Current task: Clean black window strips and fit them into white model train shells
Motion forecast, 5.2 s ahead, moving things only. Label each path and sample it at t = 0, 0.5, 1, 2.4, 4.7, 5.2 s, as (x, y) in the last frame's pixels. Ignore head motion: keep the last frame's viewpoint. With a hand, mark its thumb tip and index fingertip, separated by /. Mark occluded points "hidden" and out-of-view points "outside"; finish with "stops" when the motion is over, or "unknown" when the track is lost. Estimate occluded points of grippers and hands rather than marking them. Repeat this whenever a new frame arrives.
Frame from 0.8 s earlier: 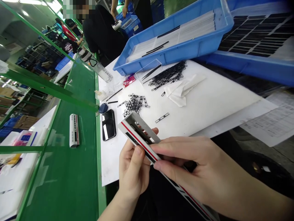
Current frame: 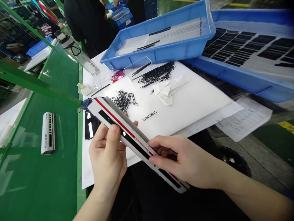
white model train shell with red stripe: (137, 144) (129, 129) (150, 123) (152, 122) hidden hidden
left hand: (118, 124)/(122, 121) (102, 124)/(108, 111) (135, 139)/(137, 130) (140, 153)/(142, 131) unknown
right hand: (149, 159)/(143, 159) (160, 147)/(149, 148) (169, 122)/(164, 122) (139, 138)/(147, 132) (279, 60)/(284, 56) outside

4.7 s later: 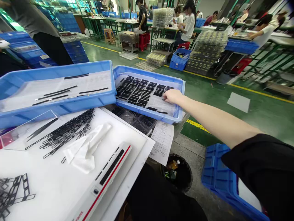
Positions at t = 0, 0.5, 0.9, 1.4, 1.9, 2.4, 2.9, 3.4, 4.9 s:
black window strip: hidden (165, 98) (107, 181) outside outside outside outside outside outside
right hand: (164, 102)/(164, 99) (162, 94)/(164, 94) (110, 167)/(110, 158) outside outside outside outside outside outside

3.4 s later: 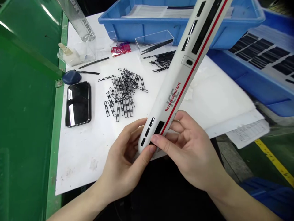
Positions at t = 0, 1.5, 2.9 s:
white model train shell with red stripe: (179, 83) (171, 71) (158, 68)
black window strip: (157, 131) (152, 130) (148, 127)
left hand: (154, 146)/(151, 120) (151, 141)/(146, 117) (150, 146)/(140, 113)
right hand: (153, 135)/(157, 121) (152, 117)/(148, 114) (145, 128)/(143, 110)

